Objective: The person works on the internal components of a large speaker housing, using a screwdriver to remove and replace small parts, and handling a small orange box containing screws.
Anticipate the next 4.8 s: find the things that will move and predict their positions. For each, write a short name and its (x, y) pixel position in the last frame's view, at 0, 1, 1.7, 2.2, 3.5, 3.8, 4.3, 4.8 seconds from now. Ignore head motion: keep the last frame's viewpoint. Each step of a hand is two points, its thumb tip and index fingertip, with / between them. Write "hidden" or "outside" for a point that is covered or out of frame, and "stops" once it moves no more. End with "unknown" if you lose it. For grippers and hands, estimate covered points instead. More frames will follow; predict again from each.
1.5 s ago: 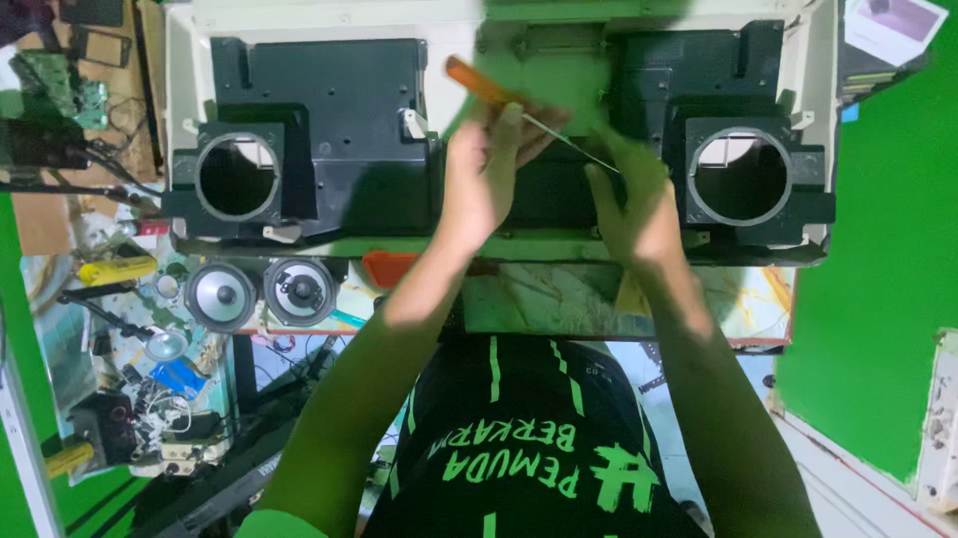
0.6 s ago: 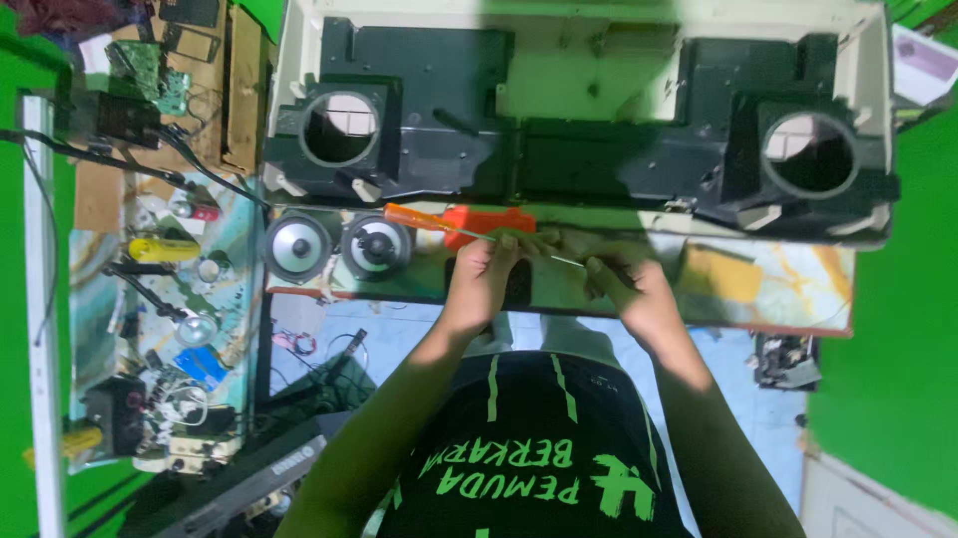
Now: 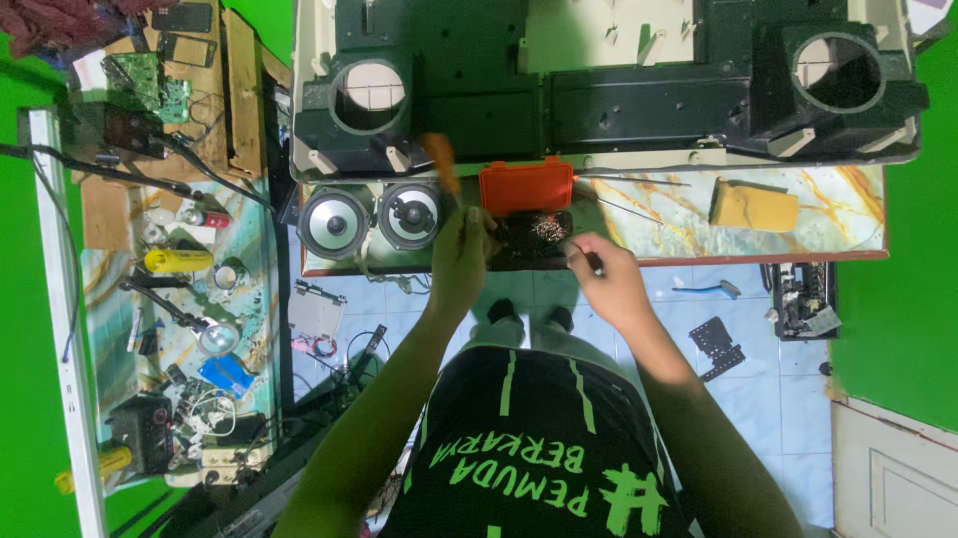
orange-handled screwdriver: (454, 187) (493, 211) (495, 203) (540, 186) (579, 177) (593, 173) (633, 113) (674, 88)
left hand: (477, 214)/(490, 229) (500, 234)/(492, 236) (509, 228)/(497, 236) (544, 225)/(545, 222) (558, 207)/(556, 199) (573, 200)/(566, 193) (636, 157)/(633, 157) (677, 112)/(676, 114)
right hand: (570, 252)/(568, 251) (539, 246)/(531, 245) (539, 242)/(523, 226) (557, 229)/(551, 222) (581, 216)/(571, 213) (603, 195)/(599, 181) (652, 157)/(641, 142) (682, 125)/(673, 121)

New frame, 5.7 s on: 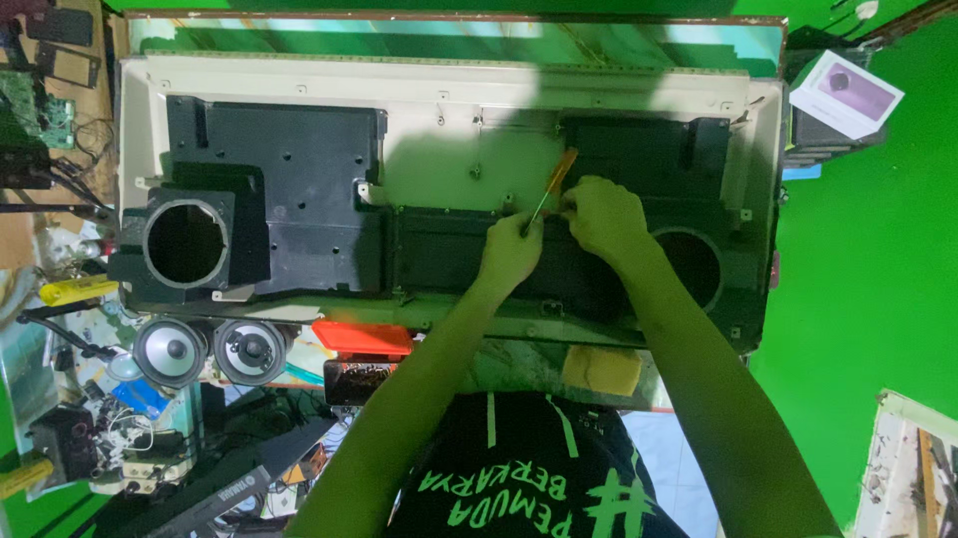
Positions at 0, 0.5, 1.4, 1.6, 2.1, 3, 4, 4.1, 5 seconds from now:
orange-handled screwdriver: (548, 191) (553, 191) (551, 187) (549, 182) (550, 184) (561, 179) (616, 180) (629, 197) (617, 206)
left hand: (537, 219)/(539, 215) (545, 216)/(537, 224) (545, 215)/(542, 208) (544, 215)/(540, 209) (543, 215)/(542, 207) (548, 212)/(548, 207) (605, 219)/(601, 202) (608, 224)/(618, 188) (557, 244)/(550, 216)
right hand: (566, 216)/(568, 205) (564, 219)/(573, 206) (562, 215)/(561, 206) (564, 213)/(568, 197) (568, 209)/(570, 195) (573, 230)/(560, 216) (568, 261)/(565, 249) (577, 247)/(580, 240) (568, 213)/(571, 207)

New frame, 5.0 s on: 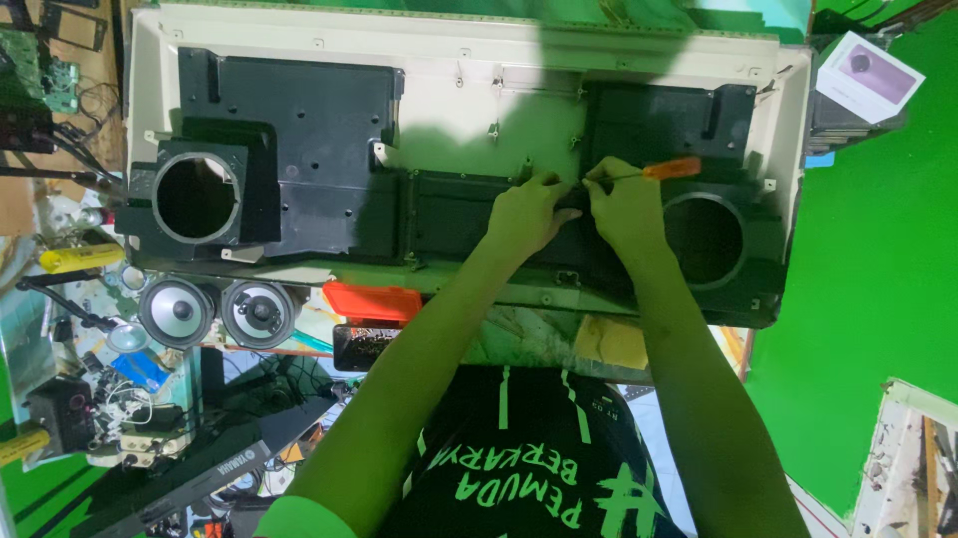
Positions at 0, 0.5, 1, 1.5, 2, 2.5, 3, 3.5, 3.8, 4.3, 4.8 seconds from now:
orange-handled screwdriver: (641, 173) (638, 169) (629, 166) (636, 162) (652, 165) (643, 167) (637, 172) (642, 181) (641, 173) (626, 172) (621, 172)
left hand: (576, 213)/(570, 184) (575, 212)/(573, 179) (572, 209)/(566, 178) (613, 180)/(619, 141) (655, 172)/(669, 137) (629, 174)/(639, 154) (631, 187)/(636, 161) (626, 188)/(639, 175) (635, 187)/(639, 178) (623, 183)/(626, 173) (614, 184)/(627, 162)
right hand: (589, 180)/(593, 174) (587, 180)/(589, 176) (582, 180)/(585, 174) (594, 176)/(595, 171) (642, 182)/(641, 167) (671, 179)/(661, 135) (650, 178)/(665, 158) (668, 183)/(635, 161) (662, 174)/(638, 164) (636, 183)/(635, 166) (636, 186)/(637, 148)

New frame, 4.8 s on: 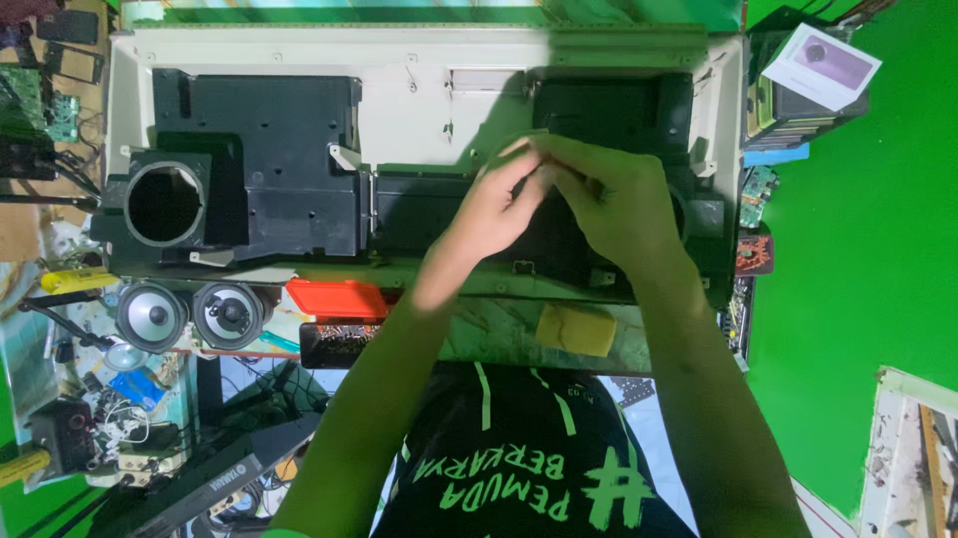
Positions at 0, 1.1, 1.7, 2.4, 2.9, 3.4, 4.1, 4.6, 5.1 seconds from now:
orange-handled screwdriver: (545, 160) (539, 165) (552, 157) (549, 161) (549, 156) (558, 160) (545, 154) (545, 151) (471, 134)
left hand: (544, 173)/(554, 152) (544, 179)/(555, 159) (550, 166)/(558, 152) (546, 169)/(557, 146) (546, 170)/(559, 142) (550, 173)/(566, 153) (545, 166)/(558, 149) (544, 164)/(560, 141) (471, 138)/(479, 121)
right hand: (555, 171)/(551, 135) (554, 168)/(532, 153) (555, 167)/(557, 146) (558, 160)/(543, 139) (566, 162)/(549, 132) (563, 169)/(561, 147) (564, 162)/(547, 126) (563, 152)/(549, 122) (547, 185)/(540, 153)

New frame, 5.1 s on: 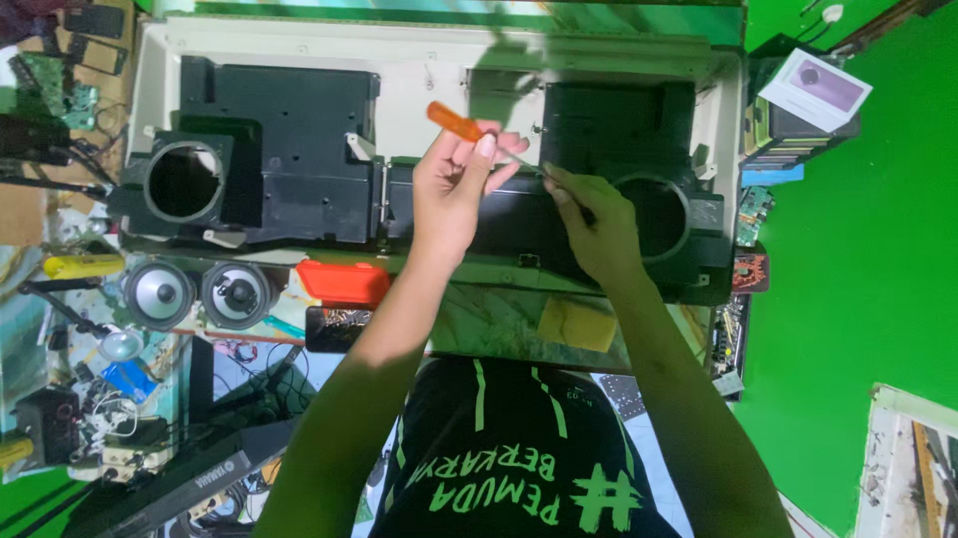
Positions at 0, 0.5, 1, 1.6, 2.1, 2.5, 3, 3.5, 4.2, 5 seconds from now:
orange-handled screwdriver: (485, 140) (387, 296) (328, 320) (374, 311) (398, 316) (405, 309) (405, 307) (389, 311) (421, 278) (477, 230)
left hand: (485, 144)/(492, 129) (411, 301)/(437, 288) (348, 319)/(360, 341) (372, 329)/(365, 323) (394, 346)/(383, 295) (400, 344)/(392, 294) (403, 344)/(394, 292) (392, 338)/(391, 317) (419, 302)/(428, 298) (479, 249)/(489, 253)
right hand: (554, 191)/(548, 160) (487, 307)/(491, 296) (417, 361)/(420, 349) (425, 327)/(429, 320) (421, 319)/(411, 302) (394, 302)/(395, 273) (420, 303)/(408, 281) (415, 336)/(415, 319) (432, 303)/(434, 290) (496, 252)/(493, 243)

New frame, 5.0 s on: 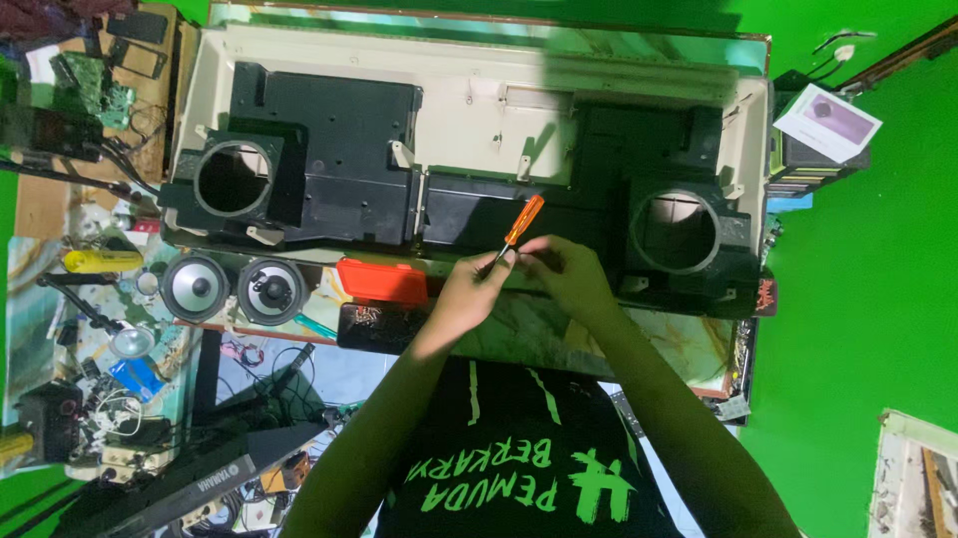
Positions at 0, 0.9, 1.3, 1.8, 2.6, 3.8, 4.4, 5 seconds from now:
orange-handled screwdriver: (507, 244) (486, 233) (431, 224) (437, 240) (431, 243) (467, 250) stops
left hand: (511, 261)/(517, 266) (490, 250)/(500, 245) (441, 241)/(456, 250) (447, 264)/(460, 255) (433, 253)/(436, 259) (465, 279)/(467, 276) (462, 274)/(456, 280) (459, 269)/(454, 279)
right hand: (524, 265)/(521, 257) (529, 261)/(528, 253) (531, 262)/(531, 257) (529, 264)/(531, 256) (478, 275)/(480, 267) (474, 276)/(481, 264) (473, 271)/(496, 256) (475, 274)/(493, 262)

